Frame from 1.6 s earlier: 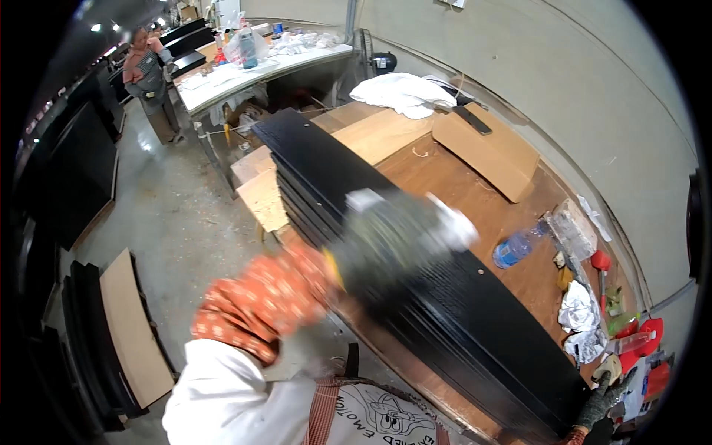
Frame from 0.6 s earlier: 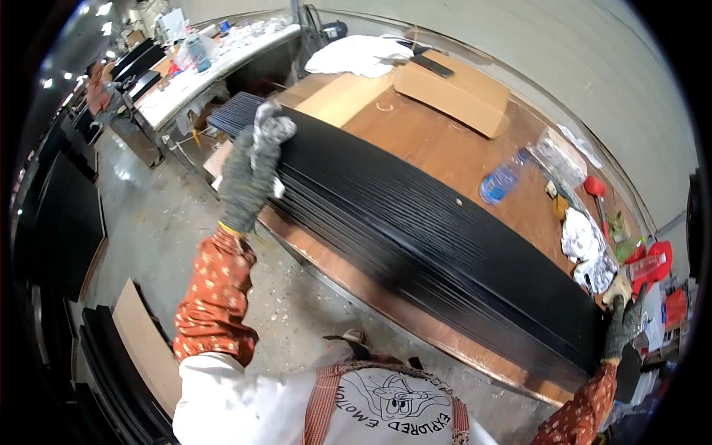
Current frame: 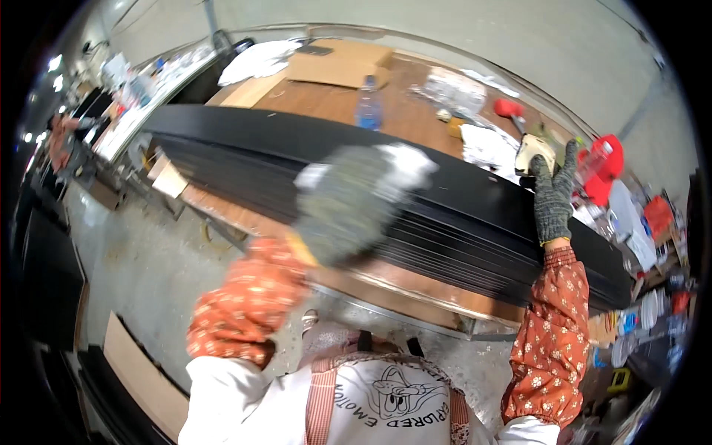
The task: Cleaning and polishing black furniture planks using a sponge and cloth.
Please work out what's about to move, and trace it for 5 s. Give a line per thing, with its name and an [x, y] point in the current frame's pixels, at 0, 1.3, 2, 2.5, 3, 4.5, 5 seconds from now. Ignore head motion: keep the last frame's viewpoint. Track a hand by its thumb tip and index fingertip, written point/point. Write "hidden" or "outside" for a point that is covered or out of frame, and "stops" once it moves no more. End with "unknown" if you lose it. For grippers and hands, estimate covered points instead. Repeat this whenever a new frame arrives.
white wiping cloth: [389, 172] [380, 135] [561, 230] [554, 232] [535, 209] [510, 184] [530, 216]
yellow sponge with black stain: [534, 152] [623, 239] [571, 238] [541, 181] stops
long black plank: [334, 150] [334, 150] [334, 150] [334, 150] [334, 150] [357, 158] [345, 173]
left hand: [388, 198]/[407, 172] [397, 147]/[389, 126] [561, 248]/[570, 215] [424, 200]/[448, 141] [452, 228]/[478, 173] [329, 155]/[352, 118] [324, 142]/[329, 122]
right hand: [537, 158]/[570, 143] [617, 266]/[622, 255] [567, 239]/[571, 234] [573, 231]/[586, 204] [542, 219]/[550, 209] [511, 202]/[517, 161] [530, 223]/[546, 191]

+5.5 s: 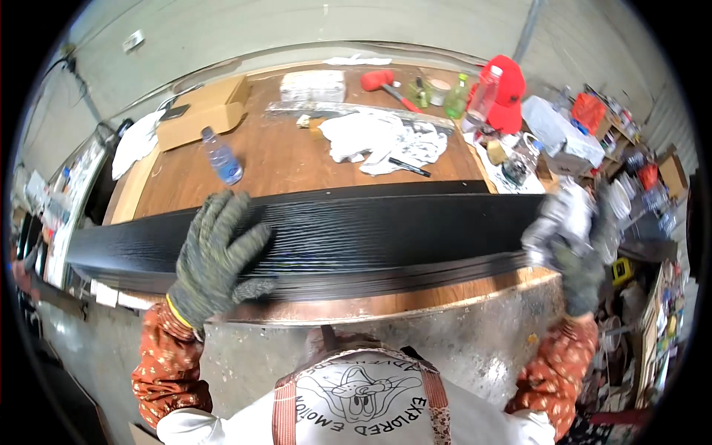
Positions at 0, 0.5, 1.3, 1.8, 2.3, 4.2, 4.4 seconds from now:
white wiping cloth: [560, 222] [581, 214] [581, 209] [454, 212] [228, 245] [69, 243] [76, 232]
long black plank: [284, 234] [308, 234] [281, 225] [281, 225] [281, 225] [281, 225] [285, 230]
left hand: [268, 281]/[262, 224] [276, 295]/[281, 209] [267, 287]/[275, 210] [276, 279]/[271, 186] [299, 233]/[297, 227] [90, 238]/[94, 228] [79, 229]/[78, 225]
right hand: [558, 243]/[578, 198] [580, 211]/[582, 214] [584, 209]/[589, 205] [440, 224]/[453, 189] [447, 217]/[449, 188] [256, 233]/[253, 200] [236, 233]/[237, 197]

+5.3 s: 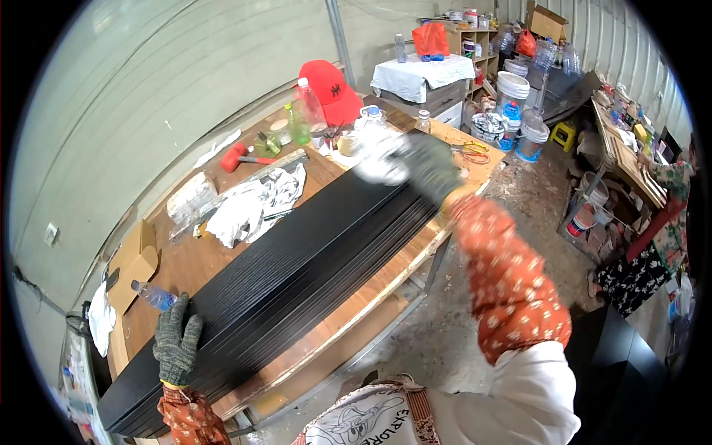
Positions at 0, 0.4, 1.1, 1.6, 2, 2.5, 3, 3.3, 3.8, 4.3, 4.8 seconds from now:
white wiping cloth: [382, 156] [351, 182] [415, 139] [352, 181] [356, 171] [358, 165] [386, 151] [443, 138] [425, 129] [407, 150] [446, 126]
long black plank: [228, 295] [246, 274] [342, 185] stops
small clear bottle with white cap: [423, 123] [423, 123] [423, 123] [423, 123] [415, 132] [423, 122] [425, 127] [422, 116] [426, 141] [431, 136] [431, 136]
left hand: [197, 320]/[185, 297] [271, 321]/[243, 256] [381, 161]/[365, 126] [341, 222]/[317, 183] [352, 202]/[321, 187] [354, 197]/[322, 178] [386, 183]/[355, 166] [443, 165]/[425, 140] [423, 162]/[391, 137] [390, 218]/[350, 161] [413, 195]/[376, 147]
right hand: [397, 160]/[405, 157] [378, 175]/[375, 167] [407, 165]/[387, 131] [436, 157]/[438, 136] [407, 153]/[403, 129] [424, 124]/[403, 116] [430, 128]/[408, 119] [424, 138]/[410, 107] [419, 156]/[418, 134] [405, 165]/[381, 150] [445, 149]/[435, 130]

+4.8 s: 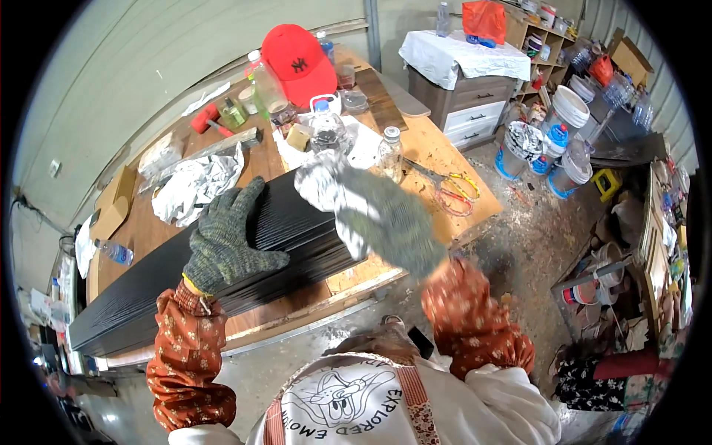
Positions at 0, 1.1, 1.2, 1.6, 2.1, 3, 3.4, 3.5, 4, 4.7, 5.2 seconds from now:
white wiping cloth: [330, 195] [336, 180] [344, 159] [404, 210] [445, 184] stops
long black plank: [172, 261] [182, 257] [187, 255] [183, 261] [180, 256] [166, 266] [161, 265] [160, 267] [164, 264] stops
thin dark scraper blade: [405, 210] [405, 210] [405, 210] [405, 210] [378, 204] [413, 217] [359, 200] [355, 184] [367, 209] [398, 185] [371, 205]
left hand: [285, 260]/[263, 181] [295, 250]/[265, 178] [289, 250]/[260, 178] [272, 256]/[253, 182] [284, 254]/[263, 185] [288, 258]/[265, 185] [292, 257]/[269, 184] [293, 258]/[269, 184] [295, 257]/[270, 184] [290, 258]/[267, 184] [285, 259]/[263, 185]
right hand: [345, 215]/[342, 180] [316, 199]/[313, 174] [328, 191]/[332, 172] [398, 207]/[402, 197] [397, 217]/[391, 202] [424, 235]/[416, 219] [391, 214]/[365, 193] [387, 206]/[358, 186] [400, 219]/[362, 204] [414, 210]/[402, 188] [395, 234]/[385, 205]

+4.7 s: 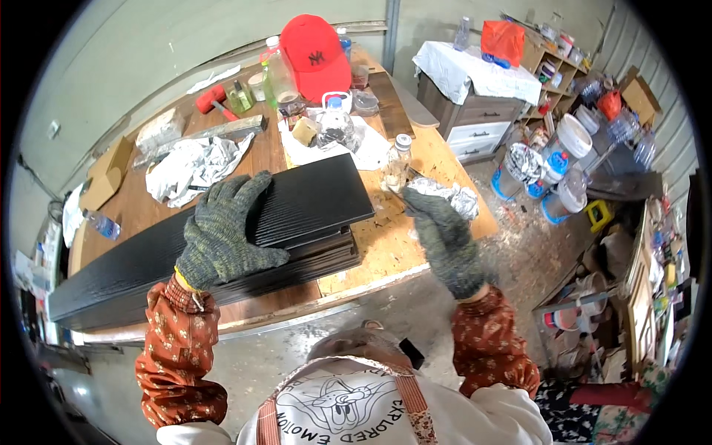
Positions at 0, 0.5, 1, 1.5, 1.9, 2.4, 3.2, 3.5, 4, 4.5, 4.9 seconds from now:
white wiping cloth: [451, 198] [451, 198] [451, 198] [451, 198] [451, 198] [451, 198] [434, 155] [383, 142] [398, 150] [461, 179] [388, 132]
small clear bottle with white cap: [397, 162] [397, 162] [397, 162] [397, 162] [397, 162] [397, 162] [397, 162] [392, 171] [389, 172] [427, 141] [393, 169]
thin dark scraper blade: [397, 195] [368, 212] [375, 213] [369, 213] [362, 213] [378, 204] [379, 229] stops
right hand: [411, 222]/[401, 198] [389, 244]/[382, 214] [411, 238]/[386, 212] [413, 236]/[379, 208] [410, 239]/[373, 205] [402, 221]/[381, 203] [442, 170]/[453, 146] [384, 151]/[376, 126] [397, 159]/[394, 137] [467, 176]/[466, 154] [395, 145]/[395, 119]

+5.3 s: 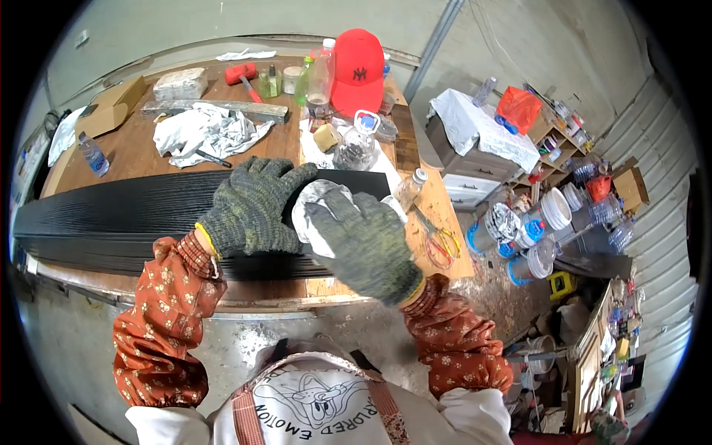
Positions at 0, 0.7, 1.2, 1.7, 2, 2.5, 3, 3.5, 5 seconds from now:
white wiping cloth: [323, 211] [443, 244] [416, 242] [361, 211] [358, 197] [363, 185] [263, 188] [59, 197] hidden
long black plank: [156, 206] [165, 206] [157, 204] [148, 209] [147, 210] [115, 210] [87, 197] [68, 196] [68, 196]
left hand: [311, 248]/[318, 171] [311, 251]/[314, 173] [303, 253]/[311, 176] [301, 248]/[303, 170] [313, 245]/[308, 171] [313, 241]/[308, 166] [111, 234]/[91, 205] [104, 261]/[88, 218] [44, 239]/[40, 225]
right hand: [339, 245]/[339, 202] [438, 249]/[450, 223] [407, 248]/[417, 222] [363, 223]/[358, 203] [372, 202]/[369, 178] [374, 181]/[371, 158] [287, 186]/[282, 151] [92, 195]/[86, 174] unknown

